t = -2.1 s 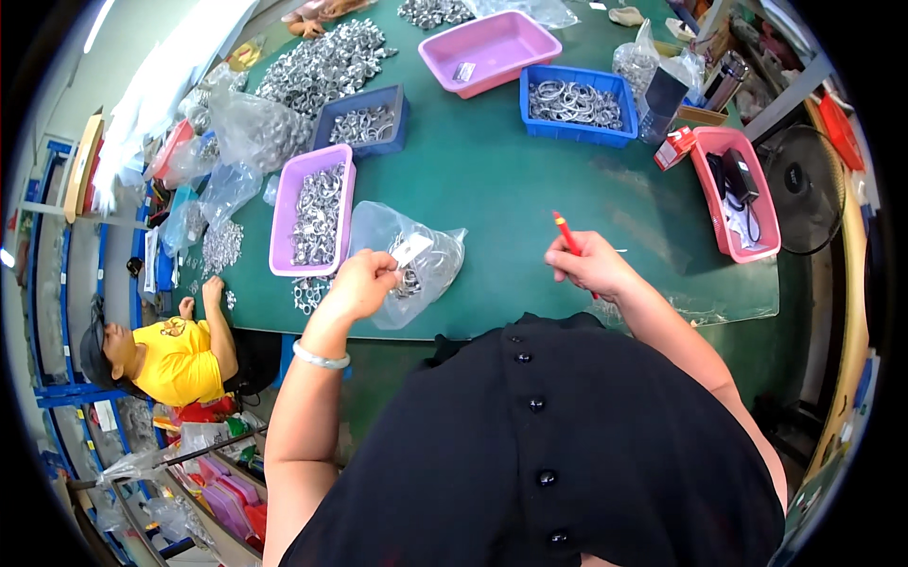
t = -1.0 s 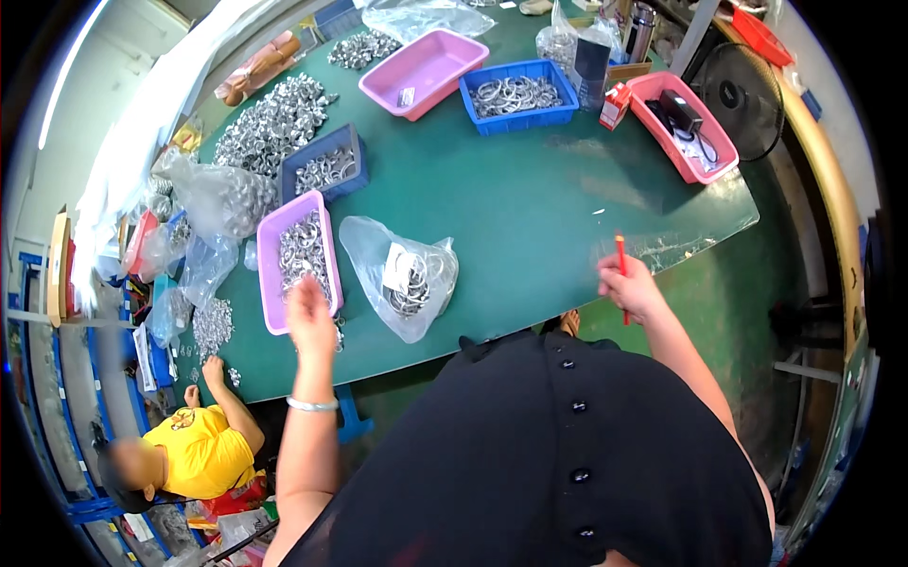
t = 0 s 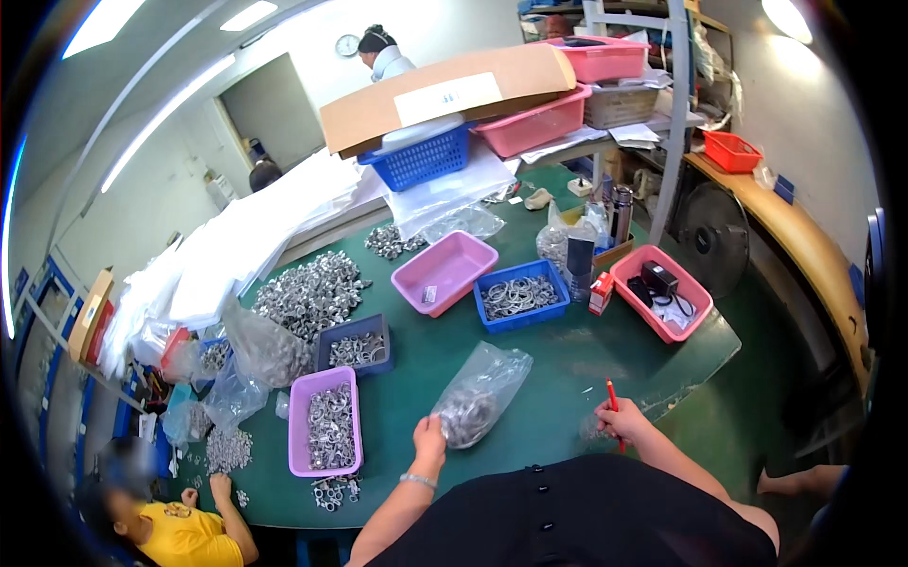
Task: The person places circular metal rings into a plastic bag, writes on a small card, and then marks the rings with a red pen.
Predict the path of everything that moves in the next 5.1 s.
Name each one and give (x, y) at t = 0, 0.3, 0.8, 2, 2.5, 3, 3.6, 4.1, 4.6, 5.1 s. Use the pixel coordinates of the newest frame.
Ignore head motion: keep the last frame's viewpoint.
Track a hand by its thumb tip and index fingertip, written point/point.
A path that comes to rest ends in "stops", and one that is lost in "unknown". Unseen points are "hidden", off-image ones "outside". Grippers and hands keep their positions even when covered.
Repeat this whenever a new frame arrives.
red pencil: (616, 414) (633, 406) (650, 399) (666, 412) (666, 412) (627, 376) (675, 385) (675, 423) (624, 404) (608, 388)
clear plastic bag: (480, 395) (504, 385) (519, 393) (562, 372) (551, 374) (561, 360) (471, 334) (428, 442) stops
small white card: (457, 393) (484, 362) hidden hidden (523, 332) stops
bunch of open metal rings: (467, 415) (506, 391) (520, 397) (558, 371) (544, 374) (554, 381) (548, 386) stops
left hand: (433, 412)/(440, 414) (506, 369)/(504, 381) (500, 397)/(486, 394) (560, 333)/(546, 339) (543, 332)/(531, 336) (561, 292)/(550, 294) (401, 323)/(400, 318) (363, 427)/(363, 411) outside outside
right hand: (595, 412)/(595, 413) (619, 408)/(618, 410) (635, 404)/(633, 406) (652, 406)/(650, 408) (653, 406)/(650, 407) (612, 377)/(614, 355) (661, 373)/(657, 368) (659, 412)/(656, 410) (621, 409)/(623, 407) (613, 397)/(620, 395)

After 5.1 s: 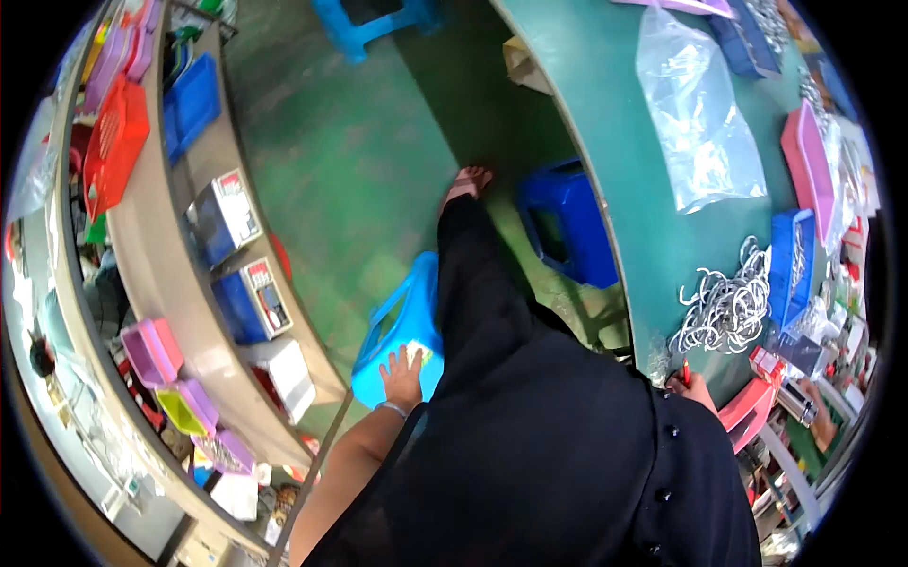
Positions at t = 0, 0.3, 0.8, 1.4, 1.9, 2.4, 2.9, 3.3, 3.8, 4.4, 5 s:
red pencil: (685, 376) (669, 399) (671, 401) (657, 394) (659, 376) (665, 381) (660, 390) (664, 386) (690, 381) (697, 371) (695, 374)
light blue plastic stool: (399, 337) (420, 292) (409, 290) hidden hidden hidden hidden hidden hidden hidden hidden
open silver metal ring: (695, 292) (695, 292) (695, 292) (695, 292) (695, 292) (701, 281) (688, 297) (681, 314) (699, 345) (714, 309) (704, 334)
left hand: (414, 379)/(417, 349) (435, 312)/(437, 297) (477, 179)/(465, 168) (442, 237)/(443, 223) (484, 163)/(477, 155) (681, 296)/(684, 284) (692, 278)/(690, 272) (687, 292)/(685, 289) (695, 317)/(701, 331) (687, 302)/(701, 321) (697, 303)/(738, 310)
right hand: (674, 381)/(672, 389) (660, 405)/(658, 404) (662, 409)/(659, 406) (654, 399)/(652, 396) (657, 390)/(657, 383) (662, 383)/(670, 376) (659, 397)/(667, 385) (664, 390)/(672, 376) (691, 358)/(691, 346) (692, 346)/(697, 334) (693, 349)/(697, 335)

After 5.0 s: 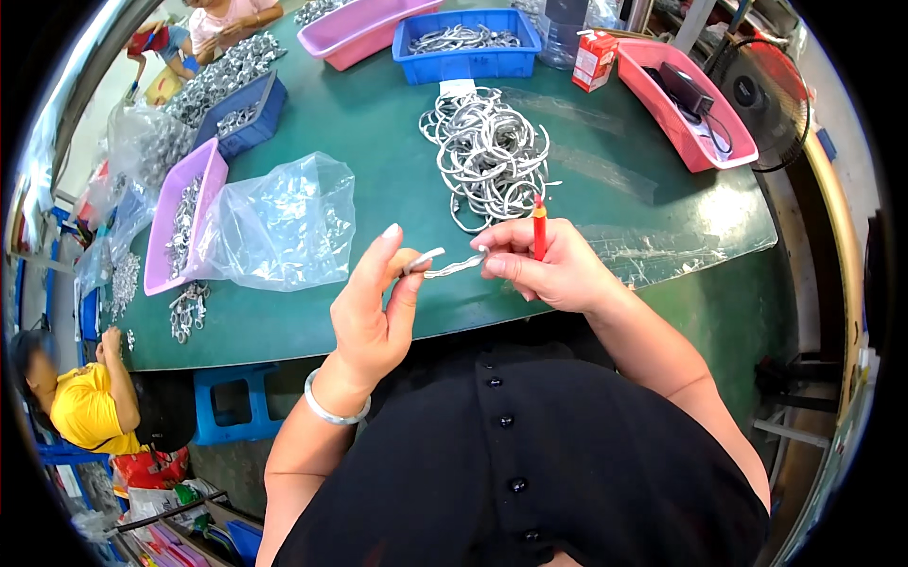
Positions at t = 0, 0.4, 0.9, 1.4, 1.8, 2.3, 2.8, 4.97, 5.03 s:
red pencil: (539, 241) (570, 255) (564, 301) (547, 301) (517, 324) (570, 238) (550, 233) (594, 277) (597, 284)
open silver metal ring: (447, 264) (466, 263) (459, 269) (448, 269) (465, 241) (452, 243) (460, 243) (441, 268) hidden
left hand: (410, 274)/(392, 225) (432, 282)/(412, 235) (432, 276)/(407, 215) (439, 277)/(423, 218) (447, 271)/(433, 225) (414, 244)/(439, 242) (438, 256)/(456, 249) (413, 271)/(430, 285) unknown
right hand: (492, 258)/(479, 246) (512, 262)/(501, 245) (506, 279)/(502, 263) (491, 284)/(487, 263) (490, 283)/(488, 269) (523, 234)/(518, 225) (505, 231)/(493, 242) (495, 285)/(519, 288) (495, 286)/(521, 291)

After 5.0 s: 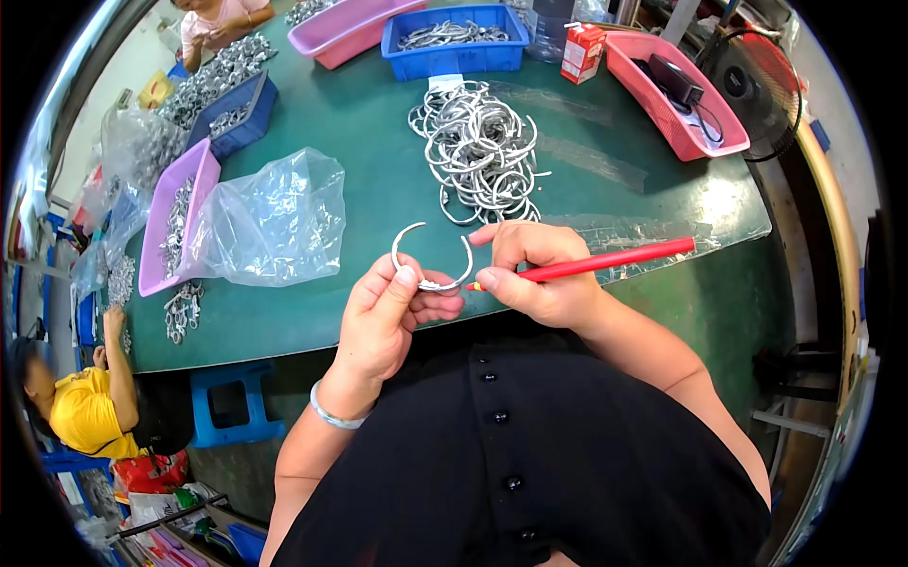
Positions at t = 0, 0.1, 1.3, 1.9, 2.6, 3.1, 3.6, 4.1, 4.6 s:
red pencil: (585, 265) (588, 271) (586, 277) (611, 241) (573, 282) (567, 298) (590, 279) (476, 232) (277, 202)
clear plastic bag: (271, 221) (271, 221) (271, 221) (271, 221) (271, 221) (271, 221) (271, 221) (236, 227) (207, 243)
open silver metal ring: (431, 259) hidden hidden (432, 256) (455, 277) (402, 301) (403, 274) (343, 200) (241, 214)
right hand: (485, 275)/(509, 278) (485, 276)/(512, 280) (481, 283)/(508, 287) (548, 212)/(520, 204) (501, 259)/(501, 247) (494, 272)/(491, 262) (528, 246)/(523, 236) (401, 191)/(387, 171) (269, 196)/(266, 166)

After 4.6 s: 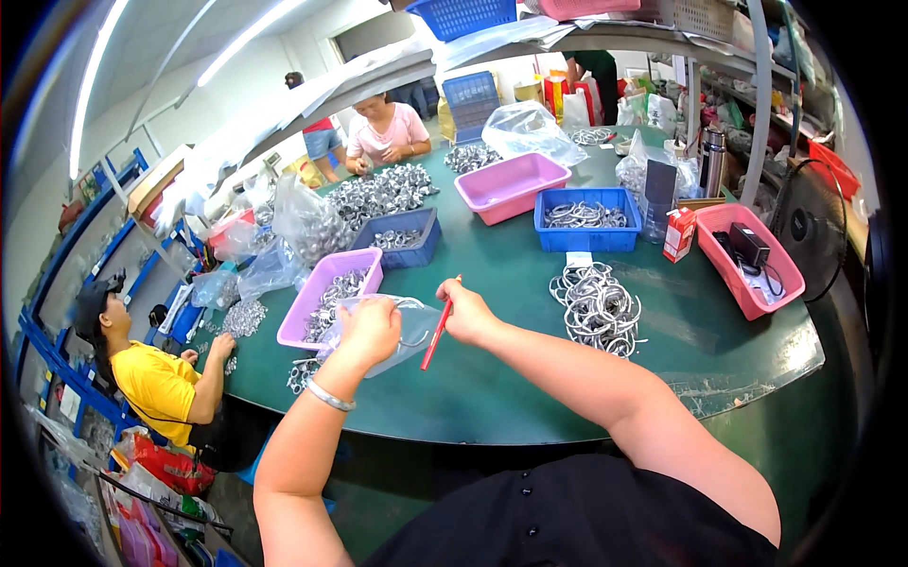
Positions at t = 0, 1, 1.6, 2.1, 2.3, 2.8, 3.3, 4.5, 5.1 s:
red pencil: (441, 325) (426, 238) (412, 320) (432, 305) (429, 303) (421, 299) (418, 277) (632, 290) (653, 340)
clear plastic bag: (386, 333) (414, 319) (413, 313) (404, 298) (399, 298) (399, 301) (393, 302) (391, 288) (391, 288)
left hand: (395, 311)/(389, 315) (364, 296)/(364, 299) (387, 292)/(383, 261) (383, 278)/(389, 269) (382, 274)/(394, 274) (419, 332)/(425, 302) (392, 273)/(400, 266) (487, 329)/(486, 320) (571, 292)/(565, 302)
right hand: (436, 317)/(439, 294) (432, 229)/(433, 208) (416, 302)/(402, 293) (428, 288)/(415, 281) (422, 280)/(411, 277) (410, 284)/(404, 275) (420, 256)/(403, 254) (622, 259)/(627, 250) (649, 318)/(660, 313)

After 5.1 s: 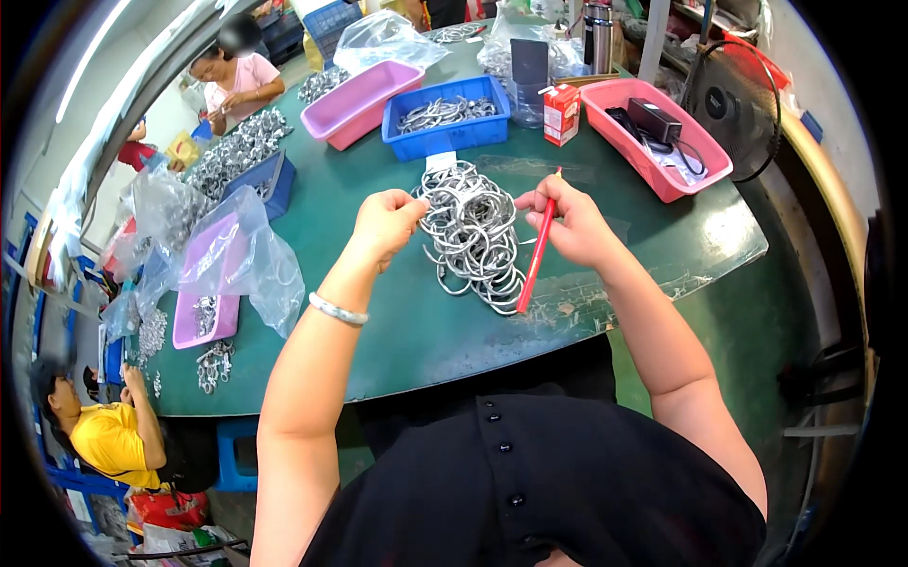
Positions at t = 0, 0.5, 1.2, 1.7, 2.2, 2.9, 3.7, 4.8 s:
red pencil: (541, 242) (550, 256) (535, 277) (530, 269) (540, 307) (523, 331) (543, 297) (547, 296)
open silver metal ring: hidden (429, 228) (438, 247) (446, 260) (438, 292) (425, 304) (428, 316) (431, 321)
left hand: (427, 203)/(422, 217) (415, 210)/(419, 220) (425, 247)/(417, 244) (422, 269)/(419, 263) (419, 313)/(412, 291) (427, 329)/(422, 316) (427, 334)/(425, 331) (429, 341)/(427, 339)
right hand: (531, 216)/(543, 209) (542, 229)/(557, 225) (516, 241)/(524, 238) (497, 248)/(504, 254) (475, 281)/(490, 276) (475, 284)/(477, 280) (466, 314)/(489, 315) (465, 311)/(486, 314)

